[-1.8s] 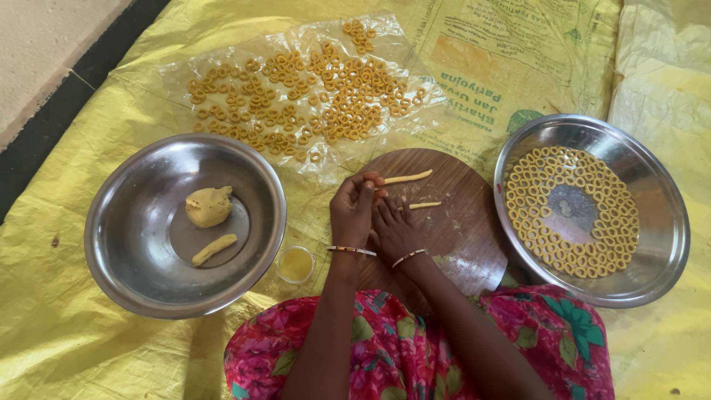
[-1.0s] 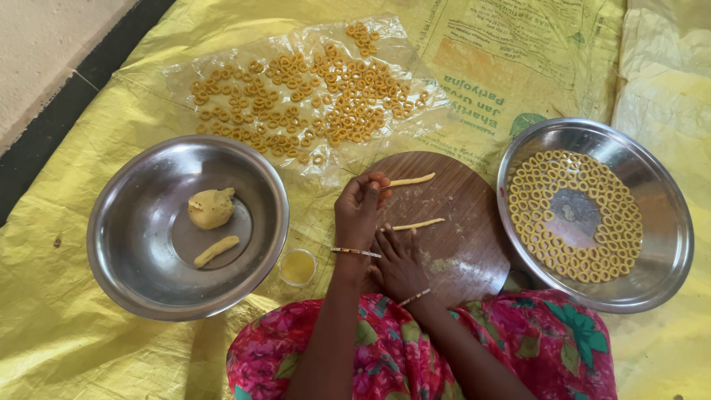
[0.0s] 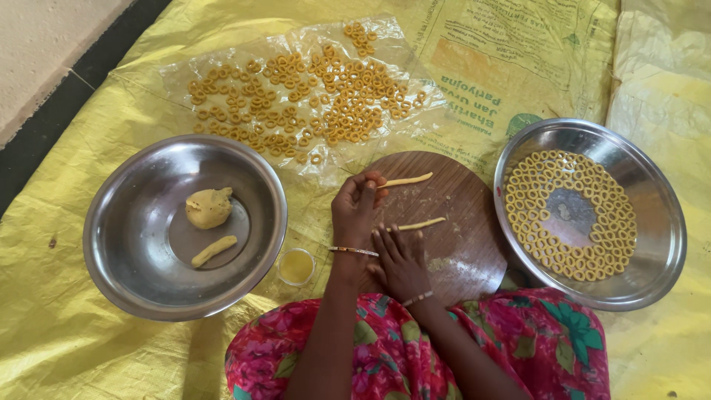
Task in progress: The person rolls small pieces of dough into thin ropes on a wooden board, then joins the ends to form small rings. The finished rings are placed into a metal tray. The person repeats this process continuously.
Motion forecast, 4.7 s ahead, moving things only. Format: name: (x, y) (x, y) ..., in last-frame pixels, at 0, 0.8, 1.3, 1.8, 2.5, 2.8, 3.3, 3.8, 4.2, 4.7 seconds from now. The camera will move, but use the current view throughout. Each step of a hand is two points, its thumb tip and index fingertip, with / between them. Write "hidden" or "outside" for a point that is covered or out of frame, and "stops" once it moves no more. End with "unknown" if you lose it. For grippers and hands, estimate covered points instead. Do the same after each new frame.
thin dough rope: (411, 227) (414, 214) (414, 215) (416, 213) (417, 227) (418, 216) (416, 218) (419, 219) (421, 230) (424, 232)
right hand: (369, 262)/(376, 229) (377, 235)/(389, 202) (384, 231)/(397, 200) (389, 230)/(402, 199) (397, 251)/(409, 220) (399, 232)/(412, 201) (404, 232)/(420, 202) (410, 232)/(426, 202) (415, 255)/(432, 222) (421, 257)/(439, 223)

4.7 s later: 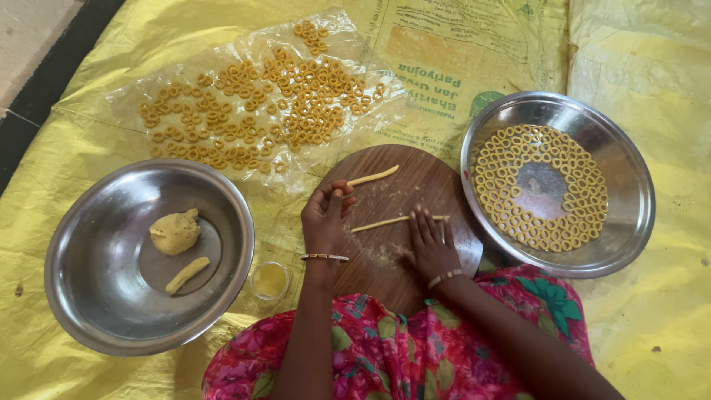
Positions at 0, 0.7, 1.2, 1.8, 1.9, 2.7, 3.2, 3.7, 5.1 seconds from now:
thin dough rope: (399, 220) (404, 205) (405, 206) (405, 211) (407, 209) (408, 210) (405, 209) (366, 217) (375, 206)
left hand: (338, 191)/(343, 185) (338, 190)/(343, 184) (339, 191)/(344, 185) (344, 194)/(345, 189) (350, 204)/(347, 196) (357, 216)/(357, 209) (361, 211)/(357, 207) (322, 225)/(313, 219) (326, 201)/(325, 195)
right hand: (399, 246)/(413, 210) (407, 220)/(426, 185) (412, 221)/(431, 186) (440, 213)/(449, 189) (457, 204)/(459, 191) (454, 212)/(456, 201) (449, 204)/(450, 198) (409, 227)/(408, 200) (399, 224)/(409, 191)

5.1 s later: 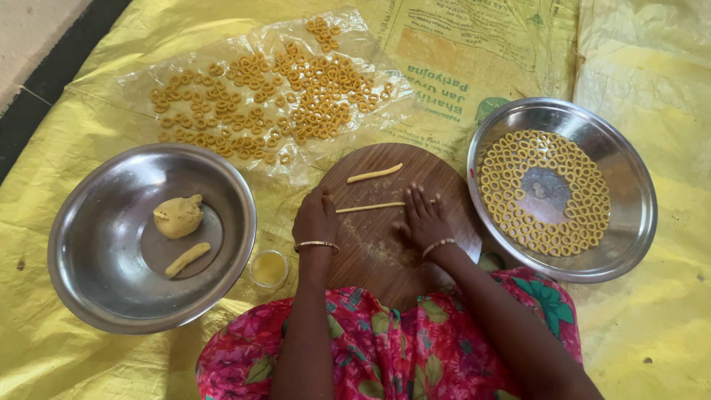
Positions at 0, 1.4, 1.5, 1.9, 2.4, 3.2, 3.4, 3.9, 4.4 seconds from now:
thin dough rope: (375, 206) (388, 212) (389, 205) (392, 215) (397, 222) (400, 217) (398, 216) (399, 217) (391, 219)
left hand: (327, 197)/(326, 191) (335, 198)/(335, 193) (334, 197)/(334, 194) (337, 198)/(335, 194) (337, 198)/(335, 194) (340, 200)/(338, 197) (342, 202)/(340, 199) (344, 204)/(344, 200) (387, 232)/(393, 238)
right hand: (398, 225)/(409, 192) (421, 228)/(433, 194) (420, 222)/(433, 188) (429, 231)/(441, 197) (447, 241)/(456, 211) (455, 220)/(457, 207) (453, 214)/(454, 205) (451, 211)/(456, 204) (409, 250)/(406, 239)

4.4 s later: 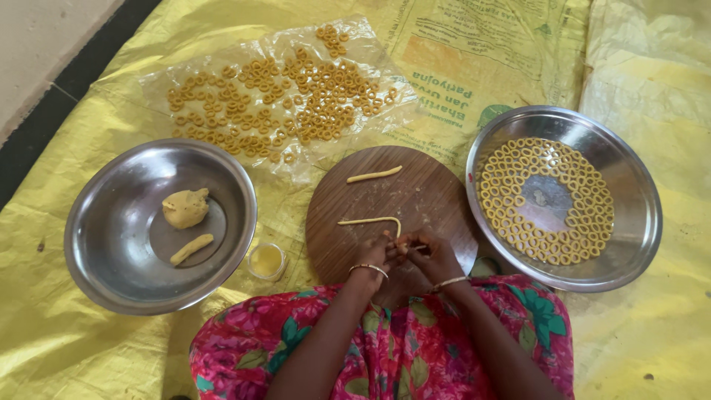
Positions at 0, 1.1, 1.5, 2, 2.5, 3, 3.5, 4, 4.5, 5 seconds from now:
thin dough rope: (391, 219) (387, 228) (390, 228) (388, 223) (392, 224) (409, 243) stops
left hand: (388, 232)/(394, 238) (389, 224)/(387, 223) (392, 229)/(389, 228) (389, 232)/(382, 229) (379, 216)/(377, 213) (395, 218)/(396, 216) (398, 220)/(398, 219) (397, 218)/(397, 215) (394, 217)/(396, 217) (400, 222)/(397, 216)
right hand: (408, 250)/(406, 240) (404, 231)/(398, 226) (407, 226)/(398, 222) (395, 234)/(393, 227) (405, 234)/(402, 229) (403, 220)/(401, 218) (411, 221)/(407, 218) (411, 222)/(408, 218) (411, 222)/(408, 216) (404, 225)/(406, 218)

